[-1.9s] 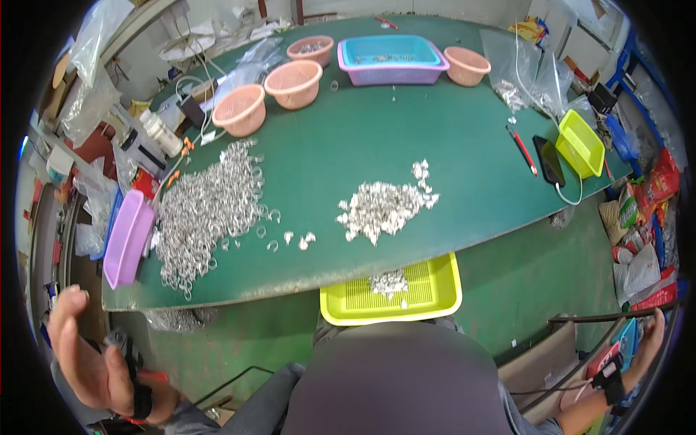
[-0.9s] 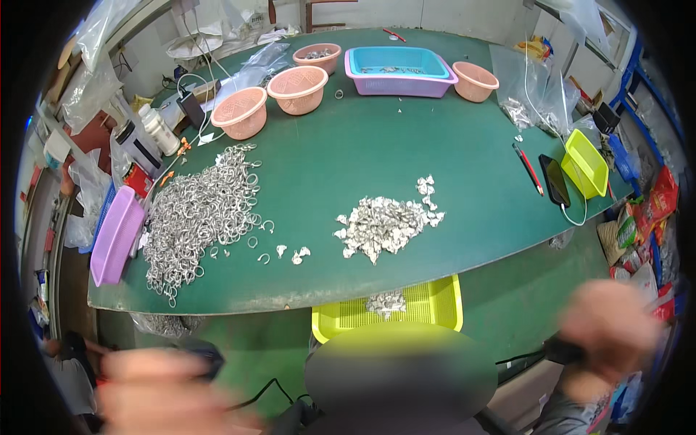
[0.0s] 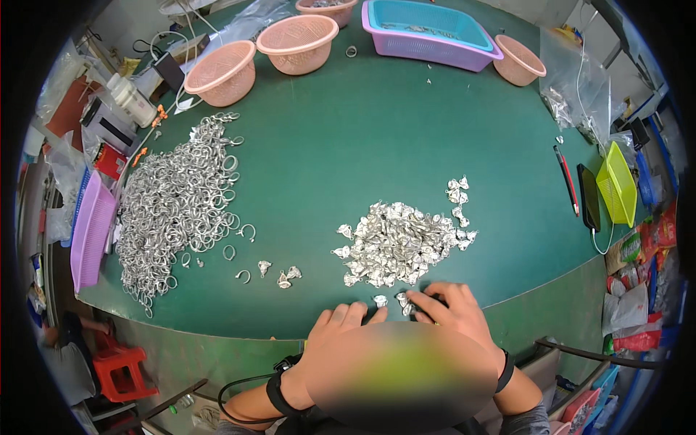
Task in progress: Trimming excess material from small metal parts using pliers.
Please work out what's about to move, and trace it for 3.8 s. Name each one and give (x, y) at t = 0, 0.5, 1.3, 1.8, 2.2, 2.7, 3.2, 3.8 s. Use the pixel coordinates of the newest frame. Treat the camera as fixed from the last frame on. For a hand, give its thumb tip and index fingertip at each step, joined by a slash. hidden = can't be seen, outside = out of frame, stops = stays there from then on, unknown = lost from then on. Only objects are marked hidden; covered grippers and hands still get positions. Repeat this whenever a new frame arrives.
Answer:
small silver metal part: hidden hidden hidden (402, 311) (408, 315) (446, 295) (459, 311) (472, 14)
left hand: (381, 338)/(383, 306) (379, 330)/(377, 305) (395, 360)/(399, 341) (389, 319)/(386, 297) (394, 311)/(390, 297) (390, 326)/(392, 316) (394, 315)/(392, 302) (390, 325)/(388, 315)
right hand: (417, 319)/(409, 297) (415, 325)/(420, 302) (431, 313)/(417, 290) (412, 323)/(414, 305) (410, 323)/(417, 311) (448, 307)/(454, 304) (471, 305)/(475, 304) (496, 72)/(486, 74)

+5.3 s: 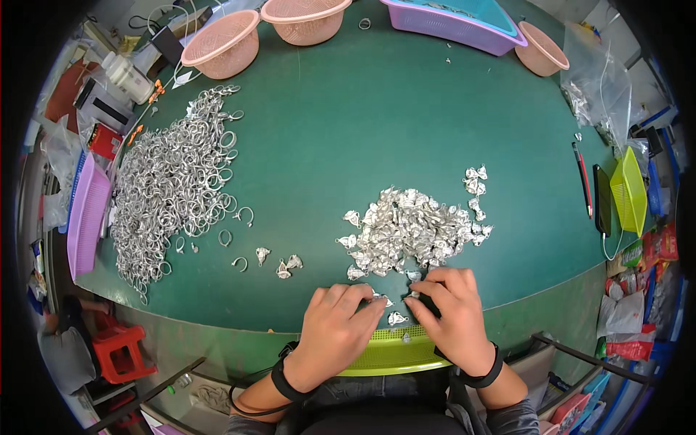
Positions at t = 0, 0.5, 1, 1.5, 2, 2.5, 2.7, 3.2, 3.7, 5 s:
left hand: (375, 316)/(383, 300) (367, 312)/(363, 286) (396, 336)/(396, 307) (400, 319)/(399, 306) (394, 322)/(393, 312) (405, 329)/(406, 303) (406, 328)/(408, 304) (403, 315)/(401, 290) (403, 299)/(402, 286) (413, 322)/(419, 297)
right hand: (412, 301)/(414, 284) (403, 317)/(395, 300) (424, 298)/(423, 272) (434, 301)/(434, 287) (436, 309)/(434, 287) (435, 311)/(422, 289) (448, 287)/(441, 258) (416, 312)/(420, 290) (414, 323)/(422, 313) (423, 331)/(420, 316)

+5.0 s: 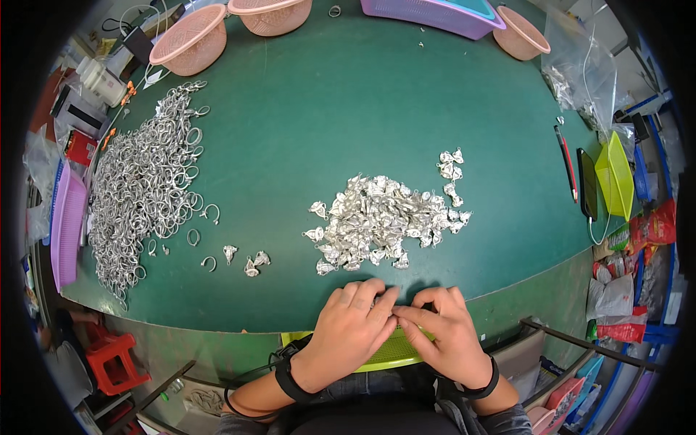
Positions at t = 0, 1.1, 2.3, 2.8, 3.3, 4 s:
left hand: (392, 316)/(395, 290) (381, 320)/(384, 296) (382, 316)/(380, 297) (368, 309)/(375, 298) (375, 310)/(371, 295) (372, 316)/(372, 301)
right hand: (403, 326)/(398, 311) (403, 289)/(388, 261) (402, 293)/(405, 276) (419, 294)/(407, 264) (413, 285)/(414, 269) (422, 281)/(421, 268)

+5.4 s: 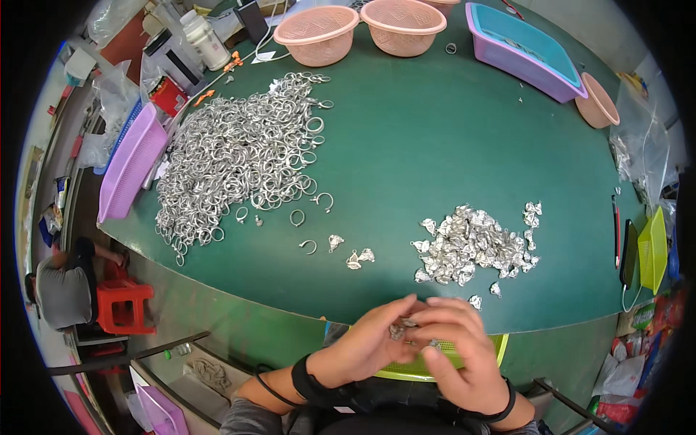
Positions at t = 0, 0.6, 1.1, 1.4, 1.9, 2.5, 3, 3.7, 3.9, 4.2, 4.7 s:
small bunch of silver metal parts: (400, 330) (331, 243) stops
left hand: (396, 289)/(426, 305) (371, 308)/(379, 276) (448, 331)/(454, 304) (450, 330)/(457, 314) (452, 330)/(457, 308) (453, 330)/(459, 305) (459, 328)/(465, 309) (443, 357)/(449, 342) (453, 336)/(457, 318) (452, 325)/(458, 306) (378, 373)/(386, 363)
right hand: (427, 351)/(424, 332) (488, 312)/(493, 290) (468, 329)/(468, 320) (480, 306)/(487, 295) (497, 309)/(504, 292) (498, 315)/(498, 303) (484, 327)/(483, 313) (487, 313)/(489, 294) (484, 313)/(488, 297) (508, 301)/(509, 284) (593, 343)/(594, 337)

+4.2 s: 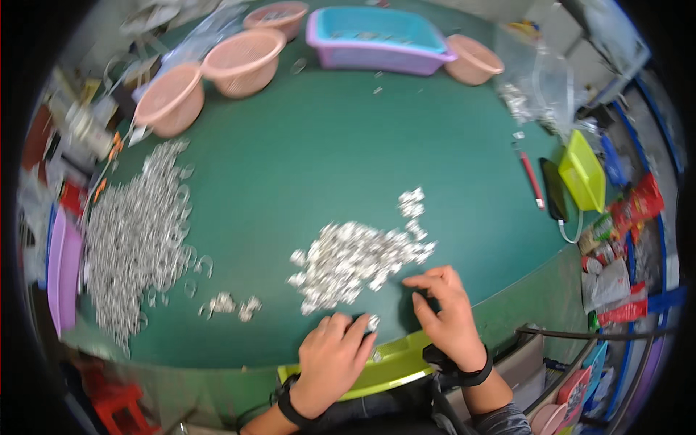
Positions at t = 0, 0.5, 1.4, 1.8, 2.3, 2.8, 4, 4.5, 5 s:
red-handled pliers: hidden (599, 197) (599, 197) (599, 197) (608, 241) (628, 271) (468, 245) stops
yellow-green basket with metal parts: (378, 368) (378, 368) (386, 329) (383, 333) (379, 338) (374, 344) (372, 350) (350, 389) (350, 389)
left hand: (370, 337)/(366, 319) (324, 400)/(324, 390) (275, 360)/(273, 358) (319, 331)/(306, 330) (348, 303)/(340, 300) (306, 373)/(312, 361) (318, 374)/(317, 364) unknown
right hand: (415, 297)/(408, 281) (538, 296)/(537, 288) (607, 227)/(606, 229) (593, 208)/(598, 211) (601, 264)/(600, 265) (632, 287)/(630, 275) unknown

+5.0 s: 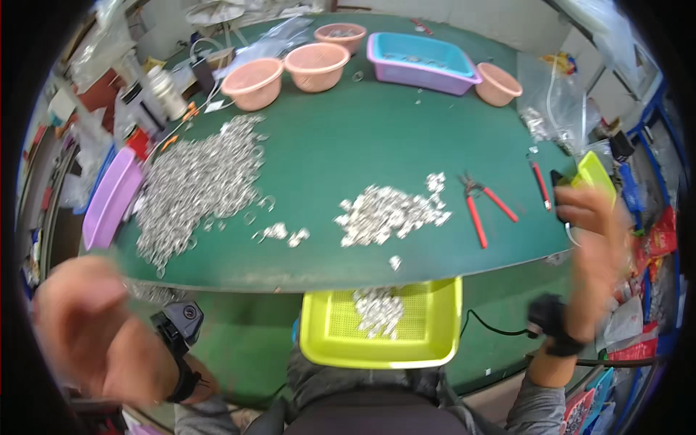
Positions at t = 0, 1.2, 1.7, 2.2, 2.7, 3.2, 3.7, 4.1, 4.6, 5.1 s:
red-handled pliers: (481, 204) (389, 310) (379, 304) (385, 305) (394, 311) (393, 307) (395, 311) (403, 318) (399, 324) (411, 318)
small silver metal part: (303, 234) (321, 275) (329, 288) (333, 284) (340, 284) (346, 282) (349, 285) (355, 292) (356, 294) (288, 249)
left hand: (147, 326)/(107, 274) (329, 294)/(321, 293) (339, 304)/(329, 300) (341, 296)/(340, 278) (345, 299)/(349, 282) (349, 298)/(349, 283) (352, 302)/(349, 290) (357, 307)/(354, 299) (358, 307)/(360, 306) (287, 256)/(280, 258)
right hand: (577, 248)/(586, 206) (400, 350)/(403, 292) (404, 340)/(404, 282) (414, 336)/(409, 289) (414, 345)/(412, 298) (414, 343)/(415, 295) (420, 342)/(415, 299) (416, 353)/(408, 326) (423, 358)/(402, 351) (421, 354)/(417, 322)

